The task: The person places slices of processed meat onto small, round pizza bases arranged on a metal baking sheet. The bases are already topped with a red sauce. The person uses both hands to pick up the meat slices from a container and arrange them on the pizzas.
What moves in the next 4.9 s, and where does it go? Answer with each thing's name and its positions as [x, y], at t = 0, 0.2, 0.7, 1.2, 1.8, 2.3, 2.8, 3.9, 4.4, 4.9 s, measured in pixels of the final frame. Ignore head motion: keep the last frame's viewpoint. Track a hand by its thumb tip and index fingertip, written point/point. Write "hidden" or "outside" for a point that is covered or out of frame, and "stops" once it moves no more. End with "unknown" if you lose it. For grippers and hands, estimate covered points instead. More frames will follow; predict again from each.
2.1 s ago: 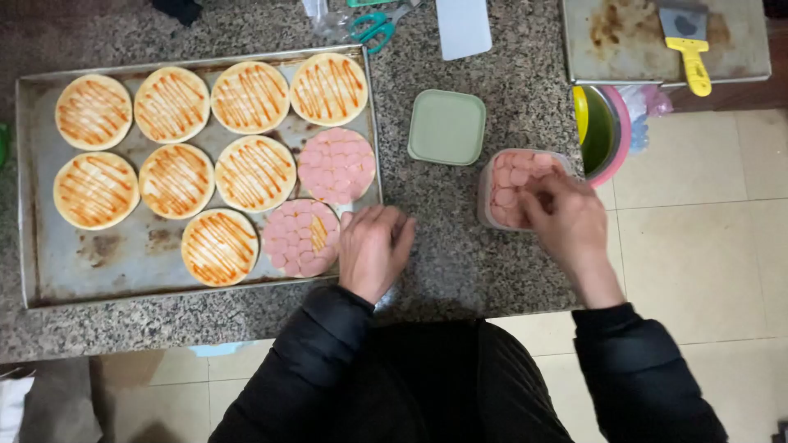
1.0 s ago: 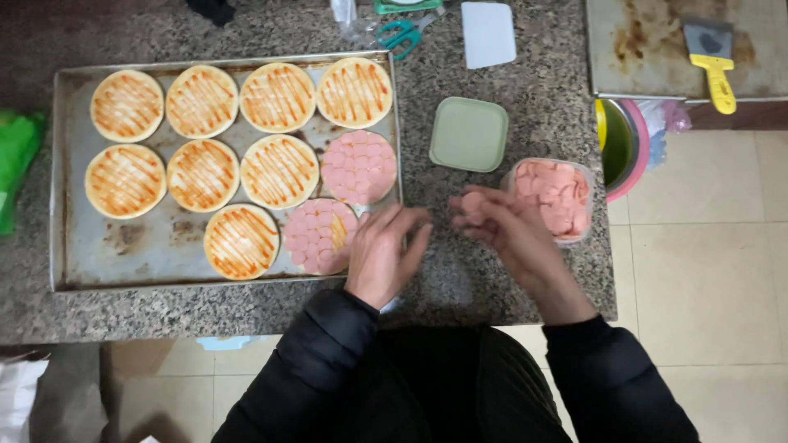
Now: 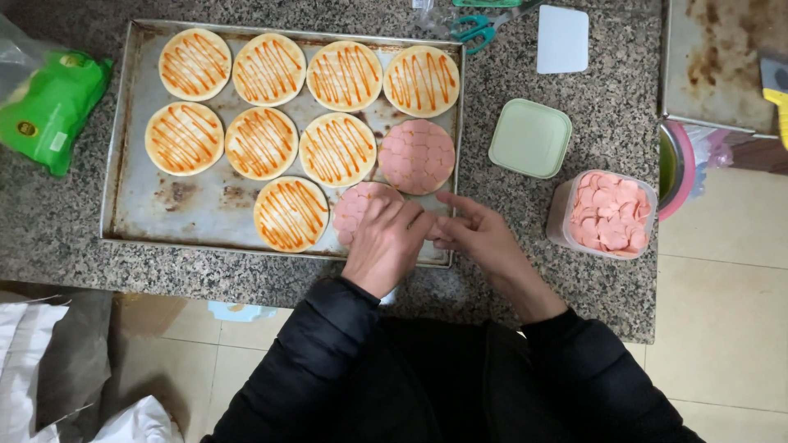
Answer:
left hand: [428, 224]/[425, 231] [428, 226]/[422, 233] [410, 221]/[407, 221] [397, 213]/[394, 211] [389, 203]/[380, 195] [429, 230]/[421, 223] [370, 210]/[367, 209] [426, 233]/[424, 223] [426, 229]/[423, 231] [387, 228]/[383, 230]
right hand: [436, 221]/[436, 198] [437, 217]/[434, 201] [433, 219]/[428, 216] [435, 220]/[429, 214] [440, 215]/[431, 214] [441, 217]/[432, 218] [440, 218]/[429, 219] [440, 220]/[429, 222] [435, 227]/[423, 231] [434, 225]/[428, 224]

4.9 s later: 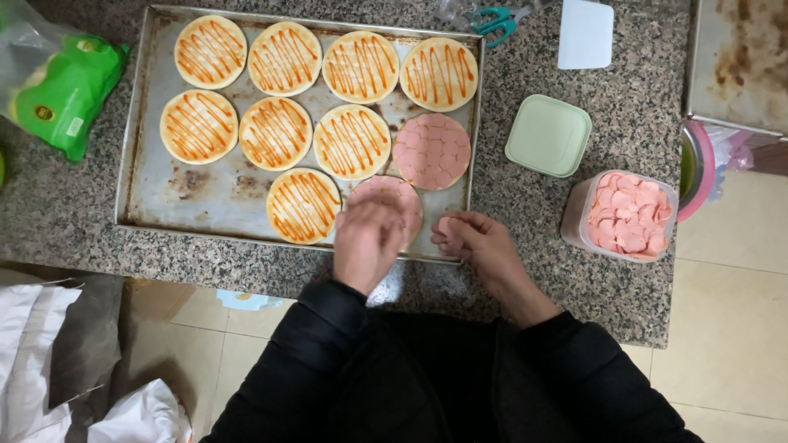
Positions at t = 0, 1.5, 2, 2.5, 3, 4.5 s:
small stack of pink meat slices: [445, 228] [425, 229] [381, 233] [401, 228] [402, 171] [400, 130]
left hand: [401, 223]/[397, 224] [379, 231]/[380, 228] [362, 229]/[362, 219] [367, 234]/[364, 232] [298, 160]/[291, 175] [356, 103]/[344, 106]
right hand: [447, 221]/[441, 220] [430, 222]/[421, 218] [374, 226]/[368, 211] [404, 223]/[399, 219] [397, 172]/[397, 163] [397, 127]/[404, 132]

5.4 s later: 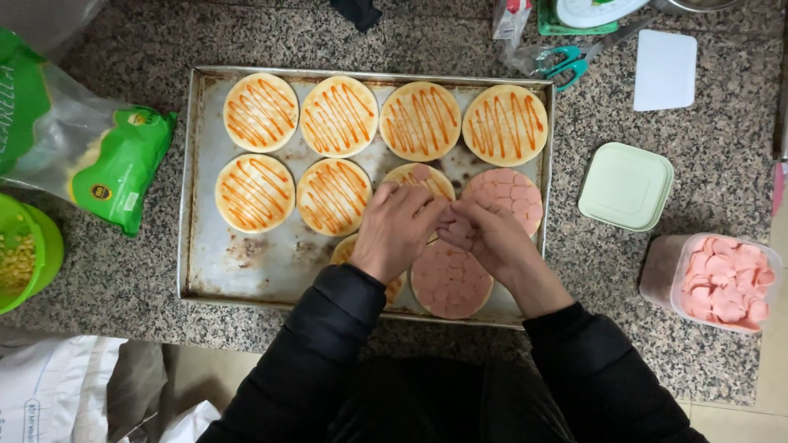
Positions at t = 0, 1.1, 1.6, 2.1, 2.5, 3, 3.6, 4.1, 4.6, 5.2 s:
small stack of pink meat slices: [453, 220] [461, 205] [453, 213] [449, 223] [452, 216] [457, 216] [452, 217] [454, 230] [458, 231] [452, 240]
left hand: [441, 211]/[446, 205] [420, 186]/[410, 188] [446, 204]/[444, 192] [446, 217]/[445, 212] [430, 210]/[424, 208] [418, 204]/[409, 207] [426, 203]/[414, 206] [398, 213]/[392, 217] [416, 220]/[406, 225] [427, 251]/[413, 249]
right hand: [450, 201]/[453, 208] [466, 203]/[466, 205] [456, 202]/[454, 207] [450, 216]/[445, 217] [455, 209]/[449, 211] [462, 206]/[462, 212] [453, 215]/[452, 215] [455, 219]/[445, 216] [459, 218]/[450, 217] [455, 231]/[445, 221]

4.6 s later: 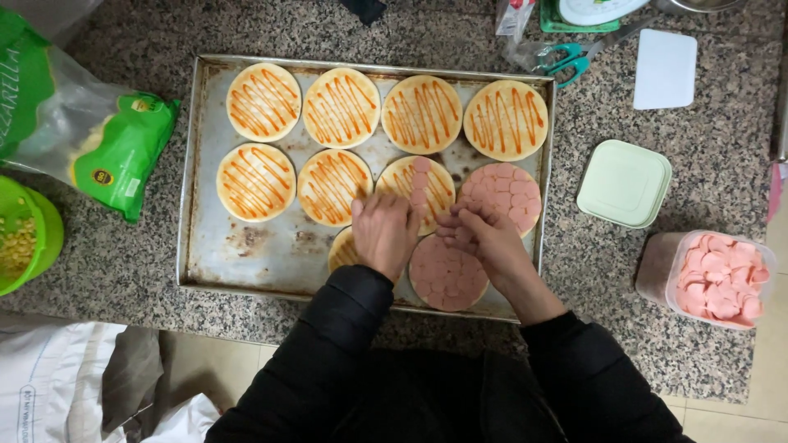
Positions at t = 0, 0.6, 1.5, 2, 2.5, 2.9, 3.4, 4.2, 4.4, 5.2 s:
small stack of pink meat slices: [458, 223] [452, 231] [460, 239] [460, 233] [450, 236] [440, 229] [436, 216] [455, 205] [456, 204] [444, 198]
left hand: [417, 211]/[407, 216] [428, 241]/[414, 238] [404, 231]/[398, 235] [417, 230]/[408, 229] [442, 232]/[432, 223] [429, 224]/[425, 227] [432, 210]/[427, 205] [410, 160]/[401, 162] [409, 159]/[401, 161] [447, 200]/[441, 193]
right hand: [460, 210]/[451, 209] [456, 222]/[446, 212] [457, 229]/[452, 225] [458, 229]/[455, 222] [450, 225]/[444, 217] [439, 208]/[429, 221] [434, 206]/[430, 206] [448, 201]/[459, 193] [445, 201]/[454, 191] [443, 195]/[452, 178]

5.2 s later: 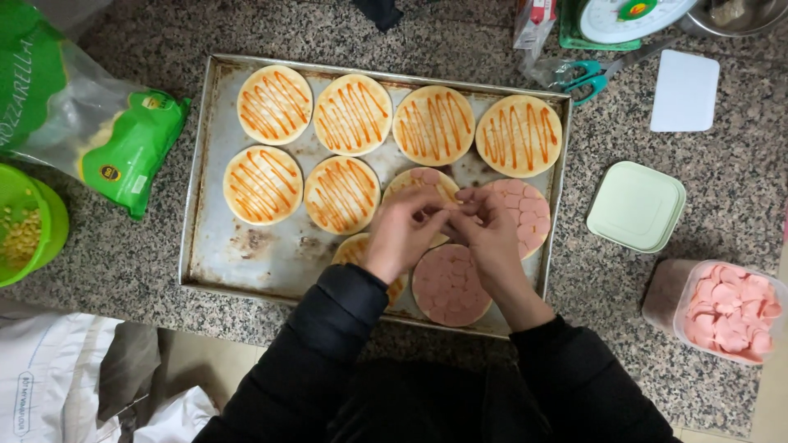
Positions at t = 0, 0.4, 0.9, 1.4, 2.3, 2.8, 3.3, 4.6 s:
left hand: [454, 218]/[448, 210] [423, 199]/[419, 204] [403, 182]/[396, 182] [403, 180]/[394, 181] [396, 207]/[409, 187] [394, 205]/[402, 186] [403, 213]/[412, 191] [627, 337]/[622, 311]
right hand: [450, 212]/[460, 195] [444, 212]/[449, 196] [452, 212]/[449, 207] [450, 211]/[445, 208] [472, 226]/[464, 224] [476, 241]/[466, 240] [496, 256]/[487, 256] [752, 303]/[754, 290]

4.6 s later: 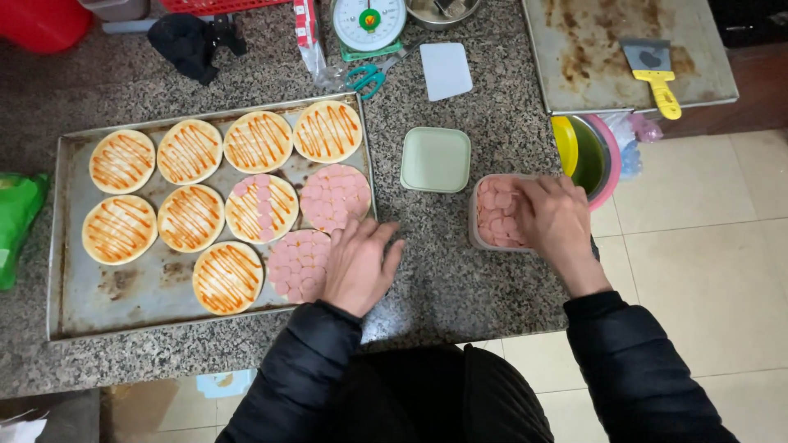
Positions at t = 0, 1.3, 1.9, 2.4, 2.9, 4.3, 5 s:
small stack of pink meat slices: hidden [278, 227] [245, 224] [263, 222] [272, 221] [262, 219] [261, 220]
round pink meat slice: hidden hidden hidden hidden [222, 200] [209, 198] [197, 194]
left hand: [402, 245]/[399, 227] [261, 235]/[262, 236] [232, 223]/[233, 219] [208, 201]/[209, 207] [231, 198]/[219, 200] [213, 208]/[220, 194] [215, 205]/[222, 198]
right hand: [520, 197]/[518, 187] [277, 216]/[269, 227] [244, 222]/[248, 222] [257, 216]/[256, 210] [266, 222]/[265, 208] [255, 211]/[261, 214] [256, 220]/[260, 213]

